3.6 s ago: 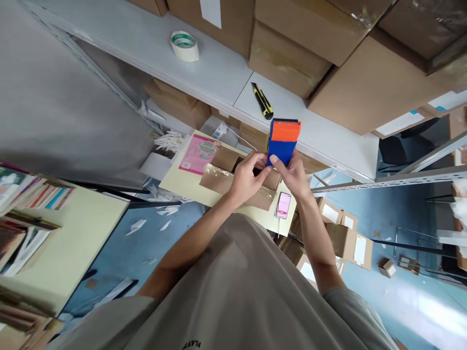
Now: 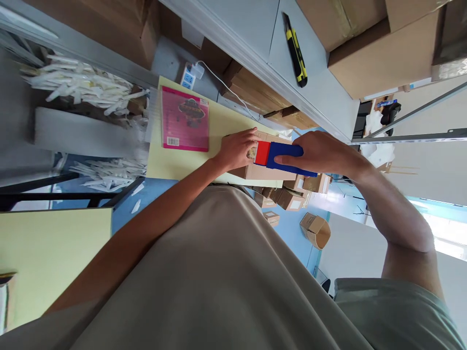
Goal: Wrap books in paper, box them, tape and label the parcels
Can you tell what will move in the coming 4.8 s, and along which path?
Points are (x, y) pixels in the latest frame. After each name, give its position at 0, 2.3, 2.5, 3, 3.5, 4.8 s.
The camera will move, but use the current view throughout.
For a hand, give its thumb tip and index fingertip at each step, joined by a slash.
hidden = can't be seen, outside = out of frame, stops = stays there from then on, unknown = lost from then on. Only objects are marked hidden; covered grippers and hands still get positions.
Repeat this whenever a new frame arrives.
blue and orange tape dispenser: (281, 157) (316, 167) (315, 166) (313, 166) (299, 163) (331, 93)
brown cardboard box with white labels: hidden (258, 159) (258, 159) (257, 159) (257, 157) (280, 153)
right hand: (271, 161)/(291, 161) (317, 169)/(317, 169) (315, 170)/(316, 171) (315, 169)/(315, 170) (298, 168)/(299, 165) (320, 136)/(322, 122)

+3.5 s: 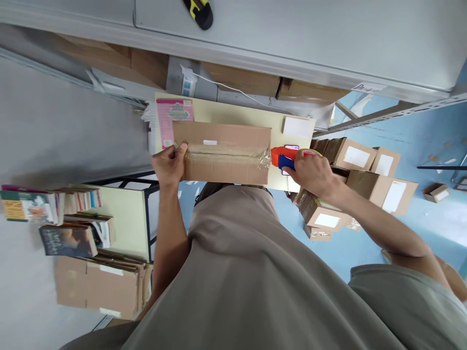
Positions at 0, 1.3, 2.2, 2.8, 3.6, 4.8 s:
blue and orange tape dispenser: (288, 158) outside stops
brown cardboard box with white labels: (222, 154) (224, 147) (224, 155) (228, 150) (225, 150) (226, 137)
left hand: (184, 144)/(171, 162) (177, 123)/(170, 109) (172, 154)/(182, 156) (188, 172)/(192, 173) (174, 128)/(185, 133) (161, 151)/(167, 148)
right hand: (284, 167)/(296, 162) (279, 106)/(300, 73) (266, 168)/(277, 160) (245, 186)/(252, 187) (261, 161)/(265, 157) (259, 154)/(261, 161)

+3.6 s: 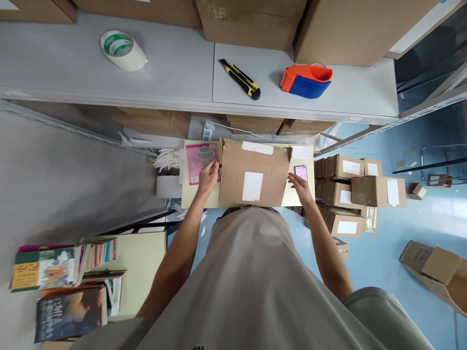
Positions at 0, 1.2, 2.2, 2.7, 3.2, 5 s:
brown cardboard box with white labels: (253, 174) (263, 160) (267, 166) stops
pink book in translucent wrap: (200, 160) (200, 160) (198, 163) (182, 163) (171, 143) (270, 181)
left hand: (219, 161)/(222, 164) (205, 181)/(206, 179) (186, 173)/(187, 174) (185, 175)/(185, 174) (176, 149)/(181, 153) (242, 176)/(249, 169)
right hand: (289, 175)/(287, 174) (304, 163)/(300, 171) (217, 169)/(219, 169) (201, 168)/(205, 166) (203, 169)/(217, 165) (266, 172)/(265, 168)

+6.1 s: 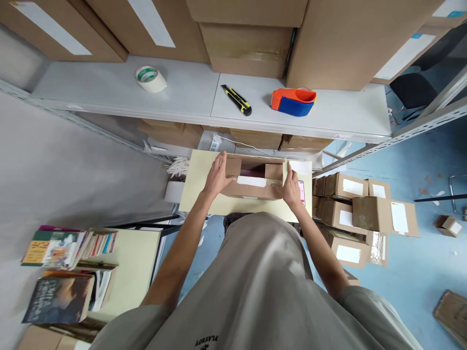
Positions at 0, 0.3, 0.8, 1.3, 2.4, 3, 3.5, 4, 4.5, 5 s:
blue and orange tape dispenser: (293, 101) (293, 101) (293, 101) (293, 101) (292, 102) (272, 160) (257, 184) (241, 194) (228, 181) (218, 161)
left hand: (238, 176)/(226, 151) (230, 182)/(230, 173) (229, 178)/(229, 174) (229, 176)/(227, 175) (286, 121)/(286, 109) (263, 176)/(260, 173) (230, 182)/(238, 179) (217, 183)/(224, 185) (222, 177)/(225, 180) (218, 176)/(218, 179)
right hand: (271, 181)/(285, 166) (277, 183)/(278, 176) (276, 181)/(276, 179) (279, 177)/(277, 179) (287, 115)/(294, 98) (266, 171)/(271, 166) (250, 197)/(258, 188) (236, 205)/(248, 195) (216, 183)/(240, 182) (197, 160)/(230, 161)

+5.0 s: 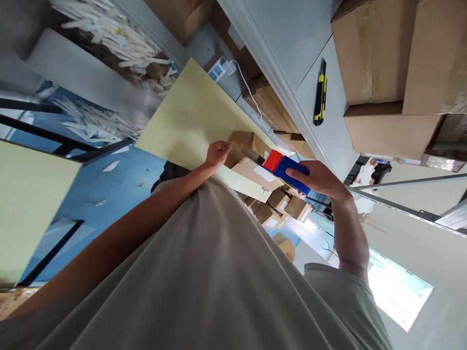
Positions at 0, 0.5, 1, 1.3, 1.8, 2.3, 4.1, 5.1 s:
blue and orange tape dispenser: (287, 171) (279, 169) (276, 171) (284, 175) (277, 174) (270, 171) (279, 185) (338, 142)
brown cardboard box with white labels: (252, 158) (250, 158) (252, 160) (256, 162) (258, 164) (258, 165) (254, 165) (298, 194)
left hand: (231, 145)/(230, 148) (233, 148)/(231, 144) (247, 159)/(256, 153) (244, 161)/(250, 151) (241, 163)/(248, 150) (243, 151)/(238, 149) (241, 153)/(238, 150) (337, 181)/(346, 166)
right hand: (284, 169)/(299, 180) (272, 168)/(288, 180) (268, 170)/(285, 181) (278, 173)/(294, 184) (271, 173)/(282, 179) (265, 173)/(271, 170) (277, 188)/(278, 186) (333, 152)/(335, 142)

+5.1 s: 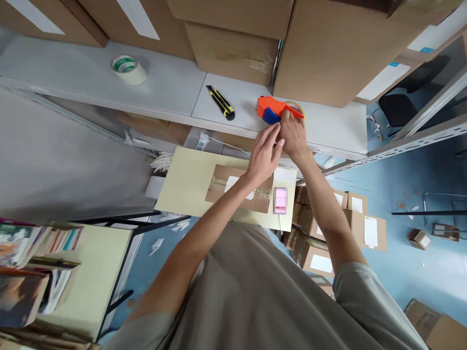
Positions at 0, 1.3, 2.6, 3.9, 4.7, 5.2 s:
brown cardboard box with white labels: (237, 188) (239, 188) (228, 180) stops
left hand: (280, 145)/(284, 123) (217, 180)/(214, 185) (245, 178)/(248, 171) (276, 176)/(275, 176) (274, 175)/(275, 176) (286, 179)/(289, 179)
right hand: (275, 123)/(278, 114) (271, 190)/(272, 192) (290, 183)/(291, 181) (294, 175)/(292, 180) (294, 174)/(292, 179) (287, 170)/(288, 173)

